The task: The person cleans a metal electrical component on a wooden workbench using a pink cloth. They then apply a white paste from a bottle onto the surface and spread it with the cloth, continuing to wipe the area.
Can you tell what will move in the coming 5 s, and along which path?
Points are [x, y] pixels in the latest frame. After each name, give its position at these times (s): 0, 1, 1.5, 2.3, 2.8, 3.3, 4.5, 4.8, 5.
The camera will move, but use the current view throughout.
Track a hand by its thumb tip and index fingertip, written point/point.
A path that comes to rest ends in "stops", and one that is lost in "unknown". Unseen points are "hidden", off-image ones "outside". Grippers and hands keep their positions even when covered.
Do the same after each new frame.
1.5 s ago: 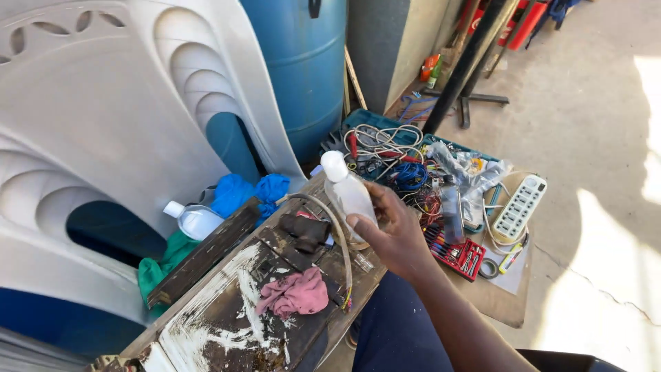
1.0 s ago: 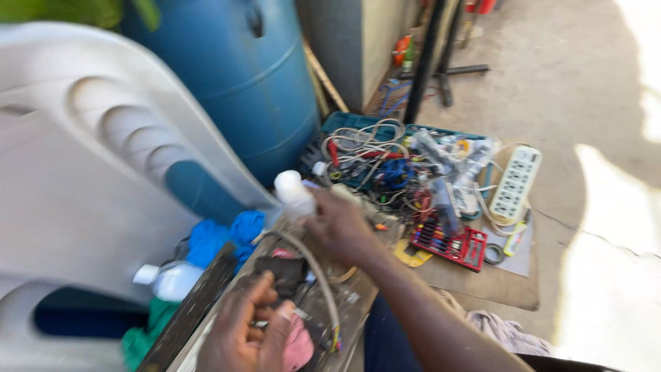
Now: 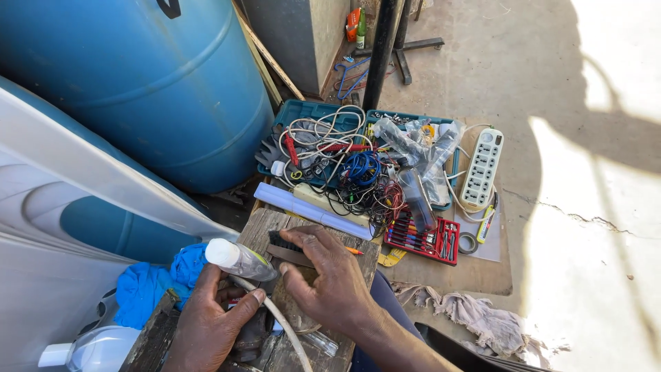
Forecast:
wooden brush with black bristles: [295, 251] [296, 249] [298, 250] [298, 249] [304, 247] [309, 254] stops
left hand: [262, 288]/[233, 246] [264, 286]/[236, 250] [263, 287]/[237, 253] [264, 281]/[237, 254] [263, 282]/[235, 256] [262, 280]/[233, 247] [265, 293]/[223, 252] [261, 302]/[207, 266] [246, 314]/[188, 281]
right hand: [286, 266]/[281, 233] [287, 268]/[279, 237] [293, 269]/[287, 238] [298, 260]/[291, 237] [305, 252]/[298, 228] [319, 189]/[323, 160] [322, 336]/[312, 312] [319, 336]/[309, 313] [317, 337]/[307, 311]

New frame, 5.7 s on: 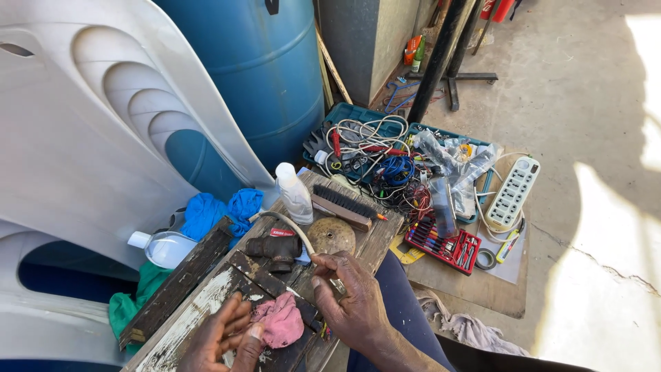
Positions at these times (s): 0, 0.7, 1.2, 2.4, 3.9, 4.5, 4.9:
pink cloth: [277, 320] [280, 323] [255, 343] outside outside outside outside
left hand: [260, 328]/[235, 289] [275, 337]/[273, 303] outside/[255, 345] outside outside outside outside
right hand: [318, 278]/[313, 257] [317, 283]/[313, 264] [268, 341]/[261, 320] outside/[237, 370] outside outside outside

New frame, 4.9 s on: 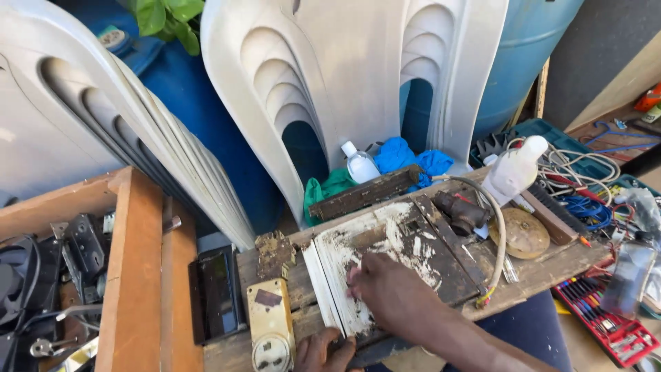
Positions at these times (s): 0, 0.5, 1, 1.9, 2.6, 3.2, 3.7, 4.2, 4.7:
pink cloth: [355, 280] [345, 274] [351, 276] [371, 223] [356, 227] [358, 237] [358, 283] [356, 227] [348, 257]
right hand: [366, 286]/[365, 282] [359, 281]/[357, 284] [359, 277]/[360, 280] [368, 222]/[368, 225] [354, 226]/[356, 229] [360, 236]/[359, 241] [360, 281]/[366, 293] [358, 226]/[358, 226] [348, 257]/[348, 261]

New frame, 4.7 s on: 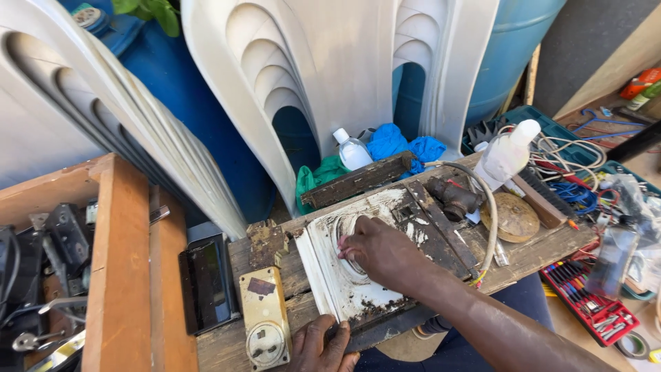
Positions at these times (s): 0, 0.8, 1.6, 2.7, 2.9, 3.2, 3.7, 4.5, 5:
pink cloth: [344, 247] [320, 223] stops
right hand: [344, 247]/[344, 251] [324, 221]/[321, 220] stops

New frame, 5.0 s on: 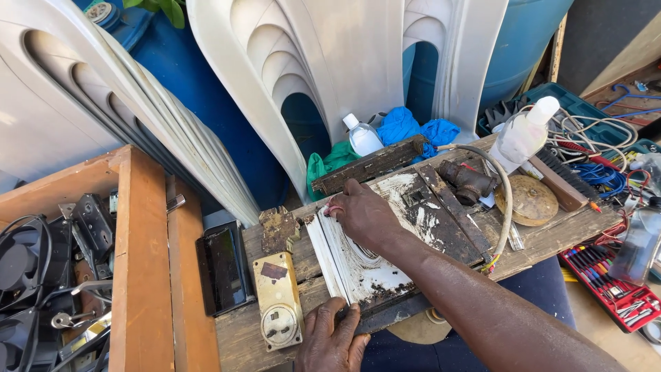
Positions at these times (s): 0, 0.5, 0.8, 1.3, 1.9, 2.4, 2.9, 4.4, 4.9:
pink cloth: [332, 211] [331, 211] [332, 211] [331, 210] [342, 223] [337, 212] [333, 211] [322, 211] [330, 224]
right hand: [330, 209]/[332, 205] [330, 208]/[333, 206] [330, 208]/[333, 206] [332, 208]/[334, 202] [347, 219]/[346, 229] [337, 211]/[337, 209] [334, 211]/[337, 206] [325, 211]/[325, 210] [334, 226]/[330, 221]

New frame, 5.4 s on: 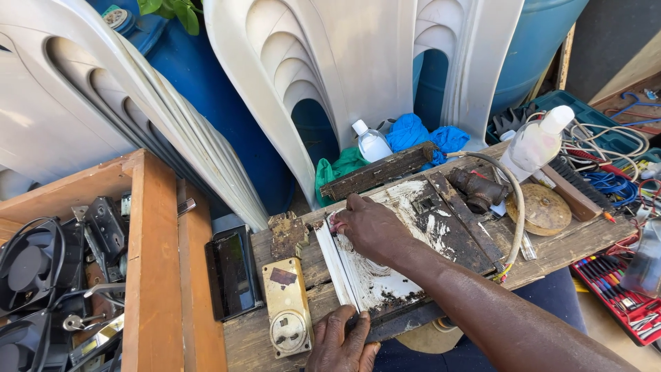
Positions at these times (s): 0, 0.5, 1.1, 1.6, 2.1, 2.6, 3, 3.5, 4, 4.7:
pink cloth: [337, 225] [335, 224] [335, 224] [335, 225] [335, 225] [335, 224] [335, 224] [335, 225] [335, 225] [331, 212]
right hand: [339, 224]/[336, 221] [340, 226]/[336, 220] [339, 226]/[336, 223] [338, 227]/[335, 223] [338, 227]/[335, 220] [337, 227]/[337, 226] [337, 226]/[336, 224] [338, 226]/[336, 222] [338, 227]/[336, 223] [330, 209]/[331, 212]

